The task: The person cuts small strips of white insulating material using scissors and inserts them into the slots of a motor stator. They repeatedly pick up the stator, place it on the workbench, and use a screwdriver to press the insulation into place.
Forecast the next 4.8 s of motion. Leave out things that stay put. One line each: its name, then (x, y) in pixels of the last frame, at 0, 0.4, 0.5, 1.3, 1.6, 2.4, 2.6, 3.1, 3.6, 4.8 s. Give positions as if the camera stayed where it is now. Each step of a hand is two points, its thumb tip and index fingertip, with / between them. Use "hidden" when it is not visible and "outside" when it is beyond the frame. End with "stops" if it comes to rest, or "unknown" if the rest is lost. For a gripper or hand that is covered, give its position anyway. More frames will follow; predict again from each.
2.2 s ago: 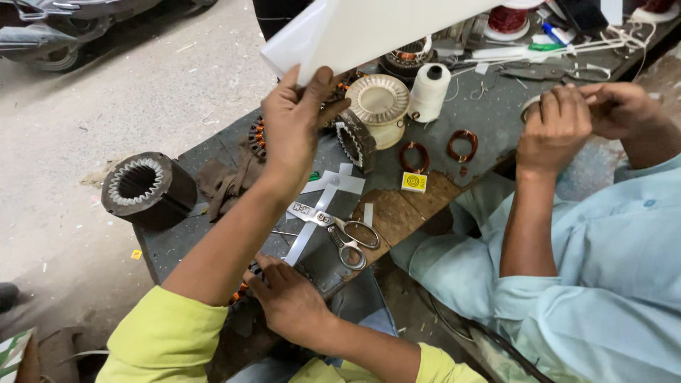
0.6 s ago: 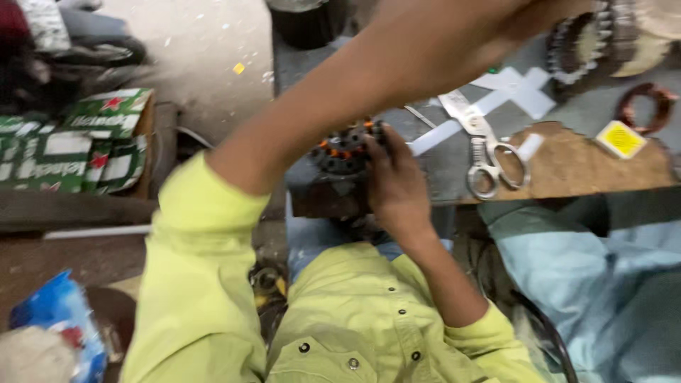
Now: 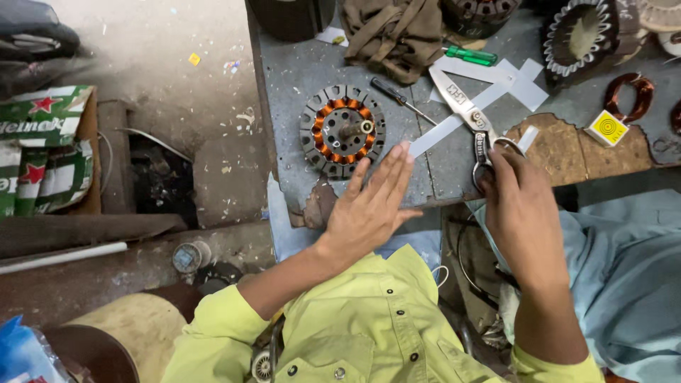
metal scissors: (479, 126) (516, 133) (542, 147) (442, 247) (439, 236) (509, 187) (493, 128) (482, 117) stops
copper-wound stator with shaft: (342, 131) (342, 131) (342, 131) (342, 131) (342, 131) (342, 131) (342, 131) (342, 131) (344, 129) (356, 188)
long white insulation strip: (452, 123) (441, 150) (441, 150) (473, 145) (471, 145) (444, 121) stops
small white insulation piece: hidden hidden hidden hidden hidden (408, 182) (417, 203) (426, 205) (455, 195) (373, 193)
left hand: (414, 211)/(404, 162) (392, 224)/(403, 193) (396, 226)/(407, 200) (419, 178)/(415, 156) (414, 177)/(410, 155) (407, 187)/(408, 171) (408, 205)/(415, 192) (416, 209)/(417, 189) (318, 75)/(311, 77) (347, 199)/(349, 168)
right hand: (489, 186)/(495, 152) (527, 185)/(549, 138) (533, 191)/(564, 149) (434, 292)/(434, 233) (427, 281)/(433, 227) (477, 228)/(515, 177) (480, 171)/(509, 114) (462, 199)/(463, 169) (463, 198)/(468, 187) (384, 198)/(378, 192)

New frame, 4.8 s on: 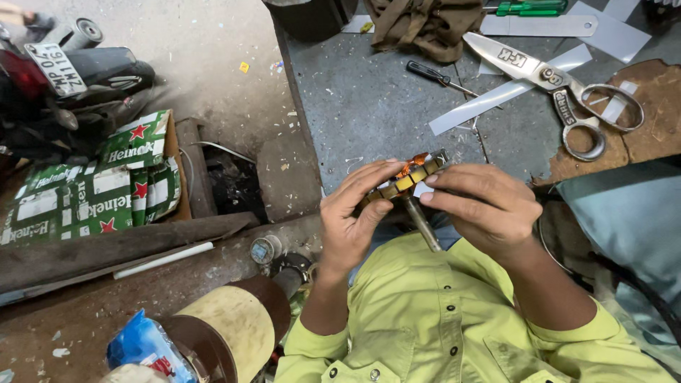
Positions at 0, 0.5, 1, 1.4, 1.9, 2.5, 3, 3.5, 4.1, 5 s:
copper-wound stator with shaft: (406, 181) (406, 180) (411, 181) (410, 182) (403, 184) (403, 178) (402, 178) (392, 181) (418, 204) (417, 204)
left hand: (393, 203)/(393, 167) (404, 193)/(399, 164) (406, 194)/(400, 168) (406, 194)/(400, 168) (404, 195)/(402, 165) (405, 192)/(403, 161) (406, 190)/(402, 159) (402, 192)/(397, 160) (424, 226)/(393, 187) (422, 229)/(393, 190)
right hand: (437, 193)/(427, 190) (428, 187)/(416, 185) (424, 199)/(416, 189) (431, 202)/(414, 189) (427, 200)/(413, 184) (439, 212)/(419, 184) (437, 207)/(416, 181) (420, 192)/(423, 156) (421, 208)/(431, 183) (419, 205)/(426, 185)

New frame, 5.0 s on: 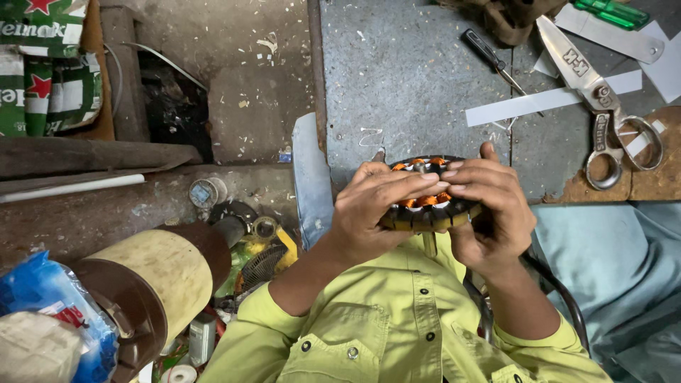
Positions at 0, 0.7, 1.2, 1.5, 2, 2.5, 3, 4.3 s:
metal scissors: (600, 98) (600, 98) (600, 98) (600, 98) (600, 98) (601, 103) (603, 101) (513, 178)
copper-wound stator with shaft: (428, 196) (429, 149) (427, 163) (415, 134) (399, 103) (410, 103) stops
long white insulation strip: (548, 100) (548, 100) (548, 100) (548, 100) (548, 100) (548, 100) (541, 108) (512, 154)
left hand: (431, 225)/(423, 181) (424, 177)/(419, 127) (433, 181)/(431, 149) (414, 150)/(411, 113) (379, 88)/(353, 45) (489, 214)/(502, 138) (469, 207)/(486, 142) (451, 232)/(478, 214)
right hand: (447, 205)/(459, 184) (462, 155)/(472, 154) (458, 164)/(455, 170) (455, 147)/(452, 134) (504, 159)/(489, 118) (608, 179)/(631, 133) (616, 167)/(662, 115) (489, 217)/(516, 179)

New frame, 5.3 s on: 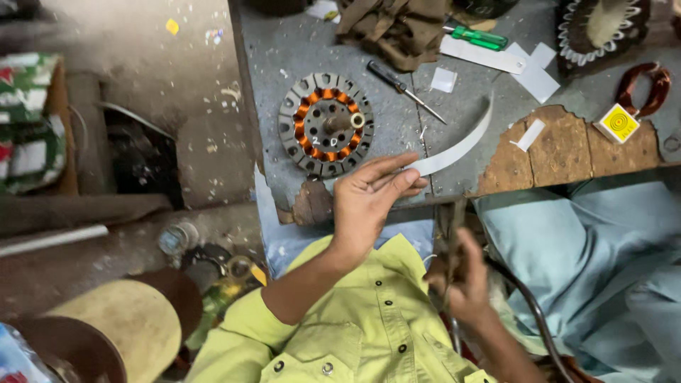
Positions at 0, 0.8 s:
metal scissors: (453, 266) (435, 234)
right hand: (429, 275)/(460, 226) (419, 276)/(431, 219)

